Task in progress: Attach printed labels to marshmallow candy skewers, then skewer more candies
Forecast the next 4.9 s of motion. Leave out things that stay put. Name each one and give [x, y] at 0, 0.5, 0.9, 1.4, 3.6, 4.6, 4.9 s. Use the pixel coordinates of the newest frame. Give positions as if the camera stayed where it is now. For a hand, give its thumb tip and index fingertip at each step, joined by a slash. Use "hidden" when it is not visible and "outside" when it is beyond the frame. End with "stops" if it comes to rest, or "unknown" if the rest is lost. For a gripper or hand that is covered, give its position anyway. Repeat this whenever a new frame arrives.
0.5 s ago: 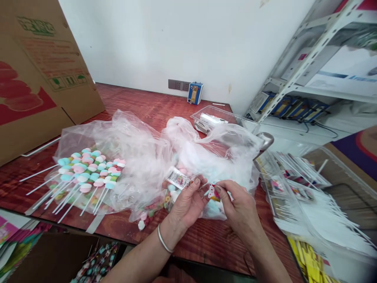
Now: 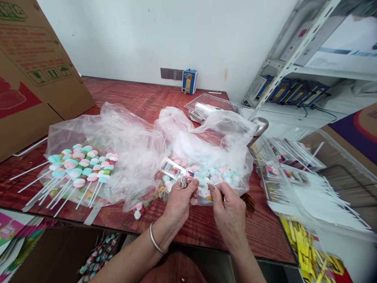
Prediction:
printed clear candy wrapper: [196, 186] [192, 187] [193, 190] [194, 193] [191, 187] [199, 192] [198, 193]
pastel marshmallow skewer: [107, 168] [107, 168] [107, 168] [107, 168] [207, 168] [227, 222] [226, 222]
left hand: [199, 178]/[195, 184] [185, 175]/[185, 187] [191, 181]/[189, 184] [196, 185]/[198, 185] [185, 182]/[190, 182] [202, 189]/[195, 193] [203, 190]/[198, 193]
right hand: [213, 185]/[212, 198] [223, 203]/[211, 195] [209, 199]/[204, 197] [198, 205]/[202, 196] [213, 226]/[201, 212] outside/[264, 264] outside/[260, 263]

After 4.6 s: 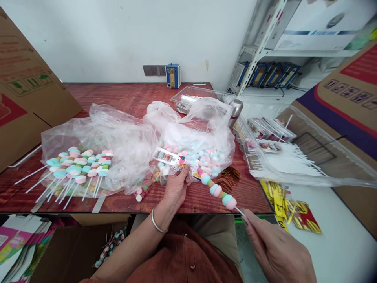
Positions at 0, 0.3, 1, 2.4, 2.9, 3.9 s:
printed clear candy wrapper: [188, 168] [188, 169] [185, 170] [187, 168] [201, 176] [199, 171]
pastel marshmallow skewer: [216, 191] [215, 191] [198, 188] [196, 184] [203, 179] [199, 171]
left hand: [190, 165]/[186, 171] [191, 166]/[188, 171] [192, 162]/[190, 165] [187, 161]/[194, 169] [202, 171]/[209, 176] [213, 181]/[218, 184]
right hand: [244, 224]/[242, 210] [247, 224]/[239, 210] [216, 218]/[212, 214] [212, 212]/[208, 215] [213, 197]/[210, 203] [213, 193]/[208, 188]

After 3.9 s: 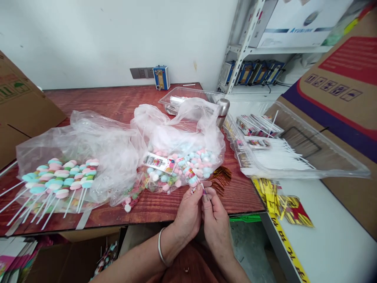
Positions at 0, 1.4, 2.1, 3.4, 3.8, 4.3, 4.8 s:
printed clear candy wrapper: [189, 175] [179, 176] [204, 191] [202, 172] [196, 170] [186, 232] [126, 207]
pastel marshmallow skewer: [189, 175] [179, 176] [204, 191] [202, 172] [196, 171] [186, 232] [126, 207]
left hand: [203, 184]/[208, 186] [187, 194]/[189, 194] [183, 193]/[190, 195] [189, 186]/[196, 185] [197, 192]/[203, 180] [190, 202]/[208, 206] [132, 214]/[140, 211]
right hand: [204, 196]/[200, 191] [213, 207]/[211, 210] [201, 199]/[200, 207] [196, 189]/[194, 197] [197, 194]/[193, 198] [193, 204]/[200, 215] [156, 217]/[156, 224]

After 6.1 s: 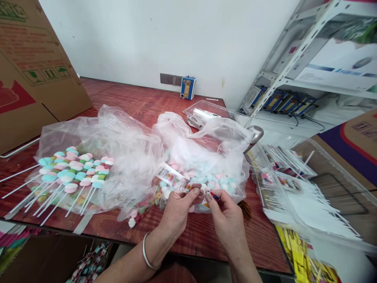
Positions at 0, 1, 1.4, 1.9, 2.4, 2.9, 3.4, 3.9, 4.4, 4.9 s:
printed clear candy wrapper: [200, 193] [199, 200] [200, 196] [194, 200] [183, 188] [194, 191] [196, 198] [195, 200] [197, 203] [198, 205]
pastel marshmallow skewer: [102, 172] [102, 172] [102, 172] [101, 173] [184, 195] [228, 231] [227, 239] [217, 244] [217, 240] [216, 236]
left hand: [200, 188]/[199, 187] [201, 194]/[199, 196] [198, 185]/[194, 193] [193, 188]/[194, 194] [190, 188]/[189, 192] [195, 190]/[191, 193] [206, 198]/[202, 196] [204, 195]/[205, 194] [209, 198]/[207, 198] [213, 201]/[213, 200]
right hand: [207, 195]/[205, 196] [212, 213]/[203, 215] unknown

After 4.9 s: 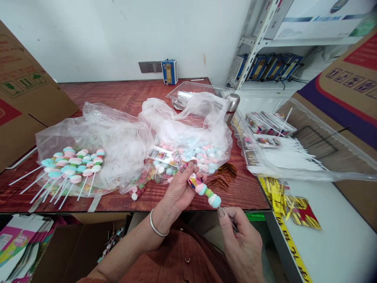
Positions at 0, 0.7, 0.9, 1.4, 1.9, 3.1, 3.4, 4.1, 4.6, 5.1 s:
printed clear candy wrapper: [186, 171] [183, 167] [185, 168] [187, 168] [187, 169] [187, 163] [187, 163] [190, 167] [194, 171] [195, 170]
pastel marshmallow skewer: [201, 189] [198, 186] [198, 185] [199, 181] [197, 178] [197, 175] [196, 175] [194, 172] [197, 174] [197, 173]
left hand: [194, 162]/[196, 162] [187, 159]/[193, 167] [189, 160]/[195, 165] [193, 161]/[202, 169] [195, 162]/[200, 171] [195, 160]/[197, 164] [191, 161]/[198, 166] [192, 155]/[196, 157] [195, 159]/[203, 163] [199, 161]/[200, 162]
right hand: [221, 212]/[220, 220] [214, 213]/[211, 214] [215, 212]/[211, 213] [214, 201]/[213, 219] [208, 204]/[204, 207] [211, 199]/[202, 208] [209, 206]/[204, 203] [210, 203]/[205, 199] [214, 198]/[209, 211] [210, 199]/[207, 209]

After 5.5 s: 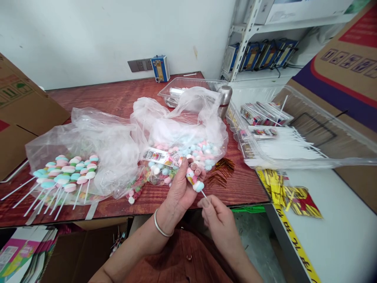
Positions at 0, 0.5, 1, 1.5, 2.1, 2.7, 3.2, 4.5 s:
printed clear candy wrapper: [185, 169] [187, 169] [186, 168] [194, 170] [197, 162] [197, 164] [196, 171] [211, 184]
pastel marshmallow skewer: [187, 172] [189, 171] [188, 171] [194, 170] [197, 162] [197, 164] [196, 171] [211, 184]
left hand: [186, 157]/[191, 161] [188, 159]/[193, 162] [187, 159]/[192, 162] [202, 168]/[203, 172] [201, 173]/[213, 174] [210, 180]/[213, 182] [201, 187]/[205, 185] [194, 189]/[201, 190]
right hand: [206, 198]/[201, 211] [204, 202]/[199, 205] [200, 203]/[198, 197] [206, 195]/[200, 196] [210, 188]/[205, 199] [210, 183]/[207, 189] [206, 194]/[200, 199] [207, 185]/[206, 194]

